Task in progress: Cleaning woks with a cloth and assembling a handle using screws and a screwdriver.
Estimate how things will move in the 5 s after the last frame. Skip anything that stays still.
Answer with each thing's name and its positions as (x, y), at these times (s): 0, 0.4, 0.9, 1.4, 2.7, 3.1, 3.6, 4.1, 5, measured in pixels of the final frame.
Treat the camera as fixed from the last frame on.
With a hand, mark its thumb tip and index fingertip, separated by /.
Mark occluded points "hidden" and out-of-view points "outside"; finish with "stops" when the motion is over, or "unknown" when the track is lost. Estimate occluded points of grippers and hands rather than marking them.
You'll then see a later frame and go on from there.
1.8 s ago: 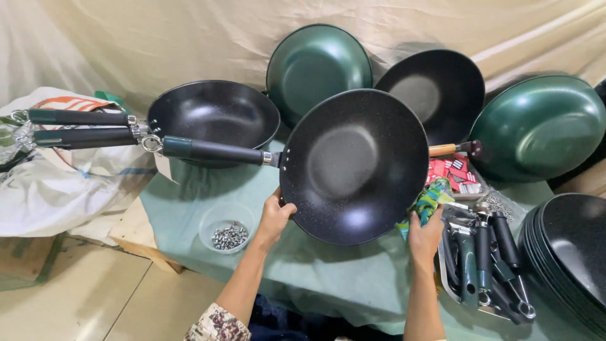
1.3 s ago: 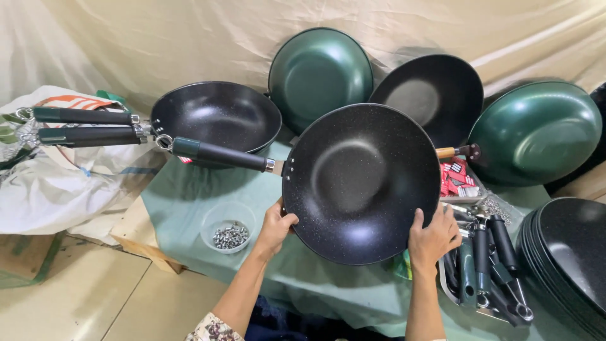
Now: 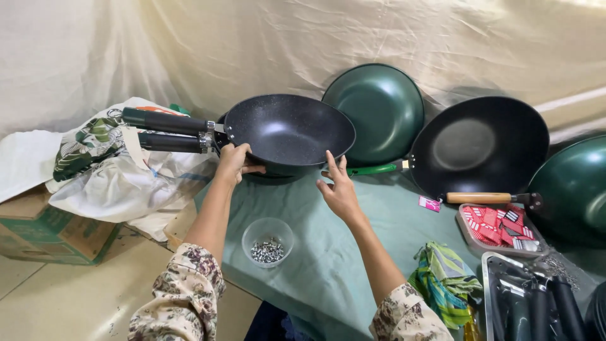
black speckled wok with long handle: (289, 131) (271, 135) (273, 141) (269, 140) stops
green handleless wok with speckled interior: outside outside outside outside outside outside outside outside (525, 267)
left hand: (252, 152)/(245, 147) (239, 148)/(229, 147) (240, 150)/(232, 151) (235, 155)/(218, 143) outside outside outside outside (423, 298)/(427, 279)
right hand: (319, 182)/(327, 151) (304, 181)/(309, 152) (305, 180)/(310, 153) (303, 197)/(306, 163) outside outside outside outside outside

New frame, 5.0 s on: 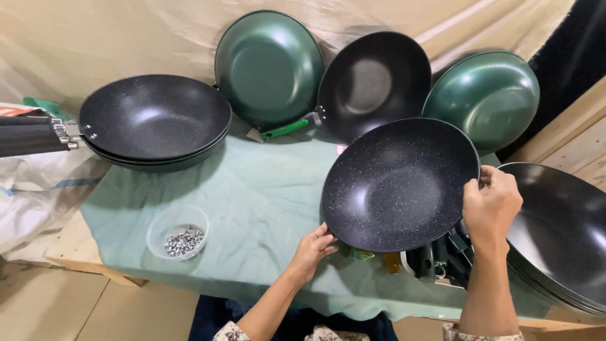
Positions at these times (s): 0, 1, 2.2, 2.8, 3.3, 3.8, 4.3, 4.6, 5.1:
green and blue patterned cloth: (360, 254) (360, 254) (361, 209) (341, 227) (332, 242) (328, 243) (333, 244) (323, 240) (316, 244)
green handleless wok with speckled interior: (401, 185) (316, 165) (285, 183) (301, 174) (300, 173) (299, 173) (298, 174) (299, 175) (295, 181)
left hand: (332, 237)/(336, 219) (265, 211)/(267, 230) (223, 210)/(242, 213) (237, 197)/(258, 203) (237, 195)/(258, 204) (242, 198)/(259, 195) (234, 193)/(255, 206) (235, 194)/(256, 203) (239, 198)/(253, 194)
right hand: (477, 182)/(477, 169) (364, 144)/(361, 132) (346, 220)/(364, 199) (354, 218)/(357, 206) (345, 222)/(348, 215) (324, 255)/(341, 215) (349, 239)/(343, 229) (333, 225)/(343, 214) (324, 243)/(323, 232)

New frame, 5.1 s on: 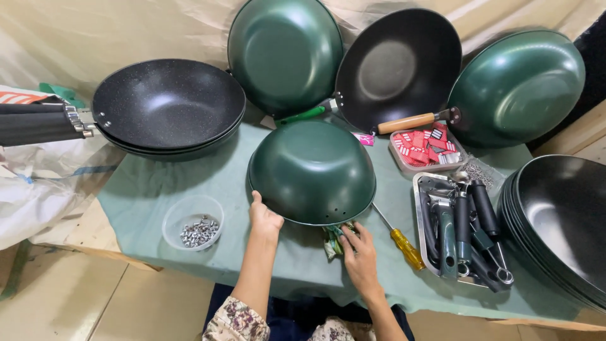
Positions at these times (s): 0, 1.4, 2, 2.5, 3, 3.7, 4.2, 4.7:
green and blue patterned cloth: (335, 240) (321, 242) (323, 240) stops
left hand: (255, 190)/(269, 185) (260, 193)/(267, 191) (322, 232)/(313, 209) (391, 239)/(405, 234) (455, 236)/(457, 225) (455, 233)/(457, 224) (450, 231)/(455, 222) (426, 216)/(433, 210)
right hand: (343, 239)/(342, 227) (331, 236)/(332, 234) (338, 237)/(336, 232) (431, 221)/(427, 215) (479, 216)/(477, 209) (472, 213)/(465, 202) (484, 192)/(477, 187) (484, 182)/(477, 175)

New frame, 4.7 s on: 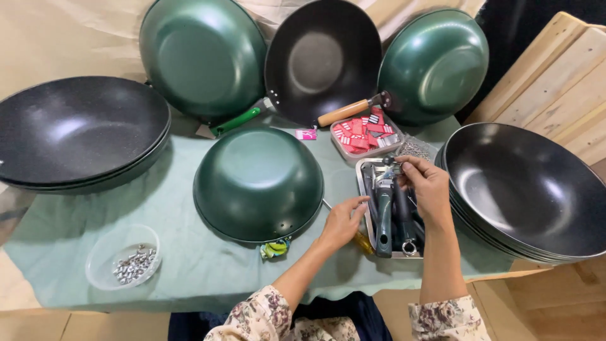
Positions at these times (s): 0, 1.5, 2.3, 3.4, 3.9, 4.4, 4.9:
metal handle bracket: (390, 170) (248, 170) stops
clear plastic bowl of screws: (125, 258) (125, 258) (189, 254) (207, 258) (206, 256) (201, 255) (200, 251)
left hand: (364, 204)/(370, 198) (82, 274)/(60, 265) (171, 283)/(152, 261) (183, 281)/(169, 258) (182, 279)/(170, 257) (172, 272)/(162, 255) (196, 254)/(190, 240)
right hand: (407, 164)/(400, 158) (181, 238)/(163, 239) (189, 263)/(180, 245) (202, 261)/(195, 255) (204, 248)/(196, 237) (206, 253)/(196, 237) (215, 254)/(205, 229)

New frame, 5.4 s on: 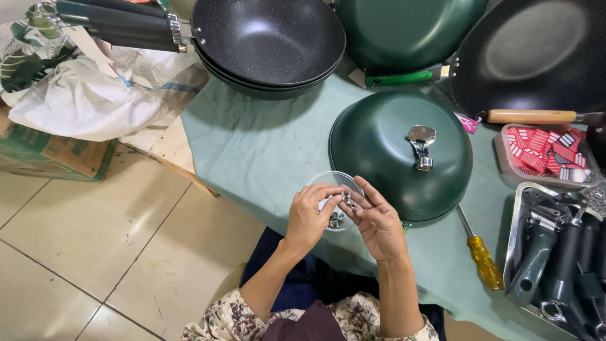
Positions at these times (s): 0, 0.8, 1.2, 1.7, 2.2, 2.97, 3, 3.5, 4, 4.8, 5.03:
handful of small screws: (347, 199) (344, 196) (344, 195) (344, 192) (348, 191) (355, 197) (355, 196) (358, 192) (361, 191) (370, 193) (374, 194)
left hand: (344, 197)/(348, 190) (339, 195)/(344, 186) (338, 196)/(343, 188) (339, 195)/(344, 187) (327, 187)/(329, 182) (324, 188)/(322, 189) (324, 188)/(322, 189) (335, 187)/(331, 183) (337, 194)/(334, 191) (339, 206)/(342, 211) (343, 198)/(334, 197)
right hand: (358, 213)/(359, 179) (351, 201)/(356, 177) (348, 205)/(354, 177) (346, 202)/(352, 178) (353, 199)/(354, 176) (366, 200)/(363, 180) (366, 200)/(363, 180) (367, 195)/(362, 178) (377, 187)/(362, 175) (385, 193)/(374, 177) (389, 195)/(378, 178)

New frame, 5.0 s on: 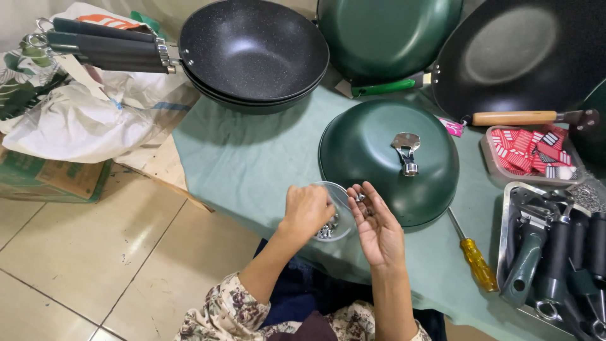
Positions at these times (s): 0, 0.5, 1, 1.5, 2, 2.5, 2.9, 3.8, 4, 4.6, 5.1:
clear plastic bowl of screws: (328, 211) (328, 211) (328, 211) (328, 211) (328, 211) (328, 211) (318, 210) (262, 165) stops
handful of small screws: (362, 201) (352, 208) (357, 206) (354, 206) (352, 207) (350, 215) (347, 210) (424, 246) hidden hidden hidden
left hand: (333, 206)/(325, 206) (347, 201)/(344, 198) (315, 216)/(315, 217) (317, 209)/(314, 208) (314, 207)/(311, 206) (350, 216)/(351, 207) (327, 245)/(328, 235) (361, 227)/(375, 222) (426, 265)/(439, 264) (450, 260)/(455, 255) (371, 228)/(376, 225)
right hand: (376, 201)/(366, 184) (368, 200)/(353, 188) (375, 200)/(360, 188) (372, 201)/(356, 189) (371, 202)/(356, 189) (363, 203)/(348, 191) (363, 202)/(346, 192) (424, 251)/(424, 234) (458, 263)/(455, 250) (448, 263)/(449, 245) (457, 252)/(454, 238)

